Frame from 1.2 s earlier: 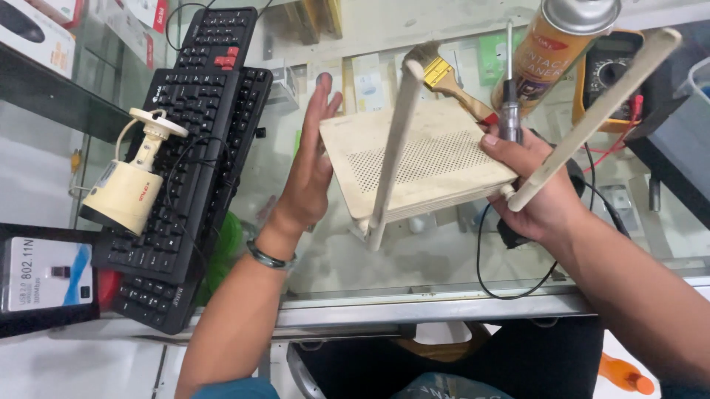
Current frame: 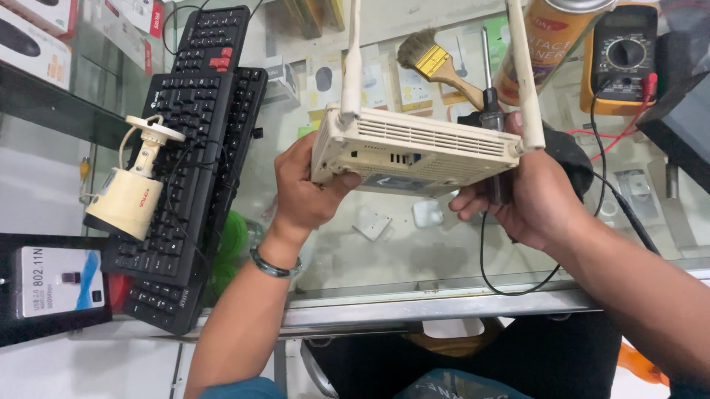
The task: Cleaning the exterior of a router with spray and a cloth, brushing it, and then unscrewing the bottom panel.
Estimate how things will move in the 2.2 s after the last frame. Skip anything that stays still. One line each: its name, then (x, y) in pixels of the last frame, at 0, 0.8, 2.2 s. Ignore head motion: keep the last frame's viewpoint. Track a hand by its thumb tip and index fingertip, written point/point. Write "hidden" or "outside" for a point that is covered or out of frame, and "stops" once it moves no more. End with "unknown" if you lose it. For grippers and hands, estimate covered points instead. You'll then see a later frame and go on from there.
cream router with two antennas: (416, 150) (396, 134) (354, 112)
black-handled screwdriver: (490, 113) (500, 120) (454, 165)
left hand: (356, 173)/(340, 147) (379, 181)/(377, 133) (339, 150)/(320, 101)
right hand: (514, 120)/(458, 157) (503, 124)/(483, 141) (469, 188)/(462, 148)

